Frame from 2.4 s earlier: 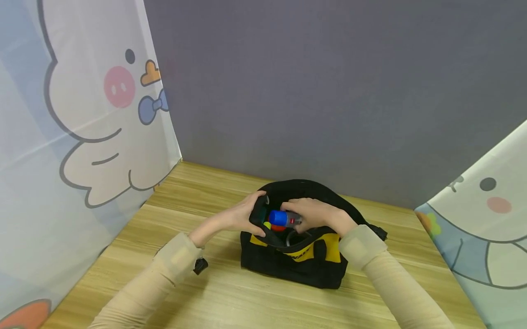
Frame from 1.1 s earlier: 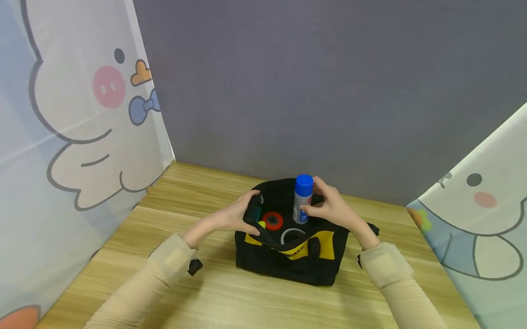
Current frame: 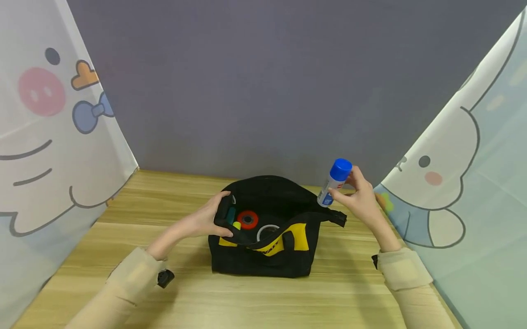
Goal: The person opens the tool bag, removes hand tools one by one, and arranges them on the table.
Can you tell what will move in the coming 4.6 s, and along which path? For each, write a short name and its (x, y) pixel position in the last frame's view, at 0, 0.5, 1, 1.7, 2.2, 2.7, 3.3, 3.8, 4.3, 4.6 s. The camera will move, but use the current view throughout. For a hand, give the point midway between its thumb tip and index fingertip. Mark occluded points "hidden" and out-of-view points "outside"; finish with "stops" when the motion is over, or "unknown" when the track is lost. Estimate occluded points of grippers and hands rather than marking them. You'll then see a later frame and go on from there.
small spray can with blue cap: (334, 183) (350, 185) (368, 189) (372, 202) (364, 209) (359, 217) (354, 223) (351, 226) stops
right hand: (338, 183) (354, 185) (371, 188) (376, 203) (368, 209) (363, 218) (359, 225) (356, 228) stops

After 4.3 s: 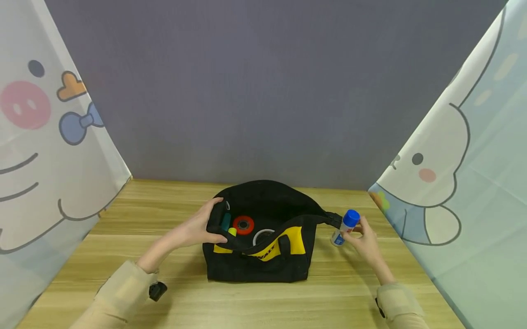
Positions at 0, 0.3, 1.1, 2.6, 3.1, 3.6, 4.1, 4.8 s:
right hand: (350, 231) (349, 232) (350, 231) (369, 209) (353, 196) (323, 189) (286, 192) (247, 210)

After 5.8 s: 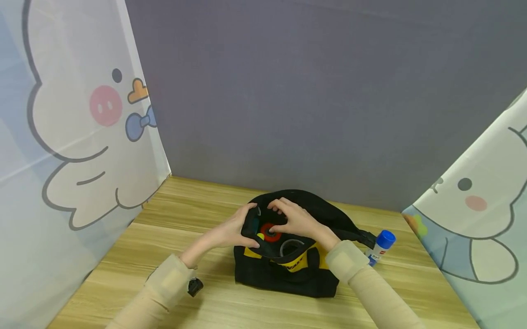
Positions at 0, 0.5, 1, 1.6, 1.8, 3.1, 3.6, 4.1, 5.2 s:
right hand: (268, 224) (266, 230) (263, 235) stops

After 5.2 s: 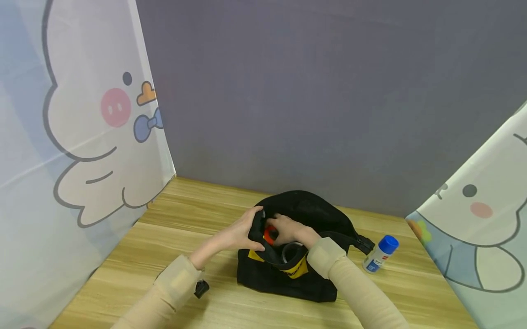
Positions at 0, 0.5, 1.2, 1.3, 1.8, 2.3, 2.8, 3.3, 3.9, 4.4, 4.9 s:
orange tape roll: (273, 235) (274, 235) (279, 236) (280, 236) (282, 233) (286, 232) (295, 230) (308, 231) (333, 231) (351, 231) (373, 233)
right hand: (267, 240) (270, 242) (275, 242) (275, 242) (278, 240) (281, 240) (291, 238) (304, 238) (329, 238) (348, 238) (371, 238)

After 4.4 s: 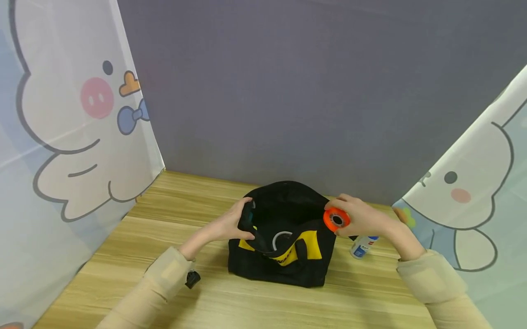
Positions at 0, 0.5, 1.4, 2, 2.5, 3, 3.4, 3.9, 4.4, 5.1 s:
orange tape roll: (337, 219) (358, 221) (392, 227) (407, 232) (409, 243) (402, 250) (398, 253) (392, 260) (388, 263) (381, 269)
right hand: (334, 226) (356, 226) (389, 230) (404, 236) (407, 247) (400, 253) (396, 257) (390, 262) (386, 266) (382, 272)

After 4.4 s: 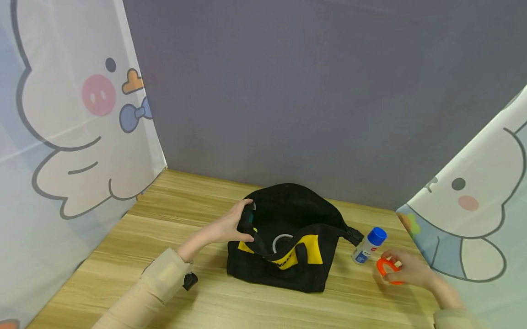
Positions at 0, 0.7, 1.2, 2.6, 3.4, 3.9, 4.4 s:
orange tape roll: (390, 271) (384, 276) (383, 276) hidden (379, 276) stops

